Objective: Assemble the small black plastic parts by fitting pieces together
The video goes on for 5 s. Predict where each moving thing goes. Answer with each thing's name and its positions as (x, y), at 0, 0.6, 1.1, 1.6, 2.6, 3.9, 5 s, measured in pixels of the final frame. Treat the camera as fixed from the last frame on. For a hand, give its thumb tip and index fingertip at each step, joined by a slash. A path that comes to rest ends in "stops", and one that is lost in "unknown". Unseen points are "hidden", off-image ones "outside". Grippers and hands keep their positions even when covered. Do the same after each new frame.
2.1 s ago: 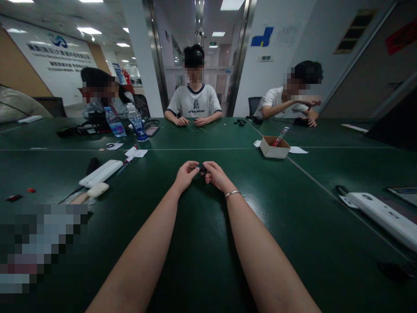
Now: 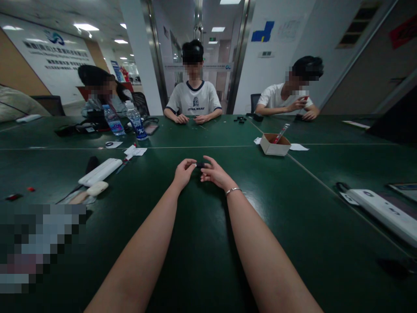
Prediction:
small black plastic part with metal clip: (200, 165) (199, 167) (197, 168) (197, 169) (197, 169) hidden (27, 300)
right hand: (201, 168)/(204, 157) (200, 166)/(200, 165) (199, 171)/(198, 163) (199, 169)/(198, 165) (198, 172)/(198, 167) unknown

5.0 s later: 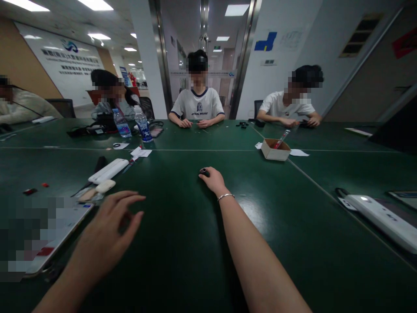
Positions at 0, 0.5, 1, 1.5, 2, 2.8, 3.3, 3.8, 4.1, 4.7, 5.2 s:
left hand: (140, 219)/(141, 202) (204, 172)/(207, 169) (200, 168)/(201, 166) (200, 168)/(198, 166) (201, 166)/(199, 167) (200, 164)/(198, 170) (198, 164)/(197, 173) (197, 163)/(196, 175) stops
right hand: (200, 175)/(200, 173) (203, 175)/(201, 172) (204, 169)/(205, 164) stops

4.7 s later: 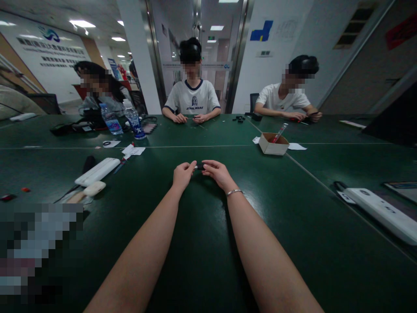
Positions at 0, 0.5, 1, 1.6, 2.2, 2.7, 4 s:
left hand: (196, 161)/(193, 172) (194, 161)/(193, 174) (198, 165)/(196, 168) (197, 166)/(196, 163) stops

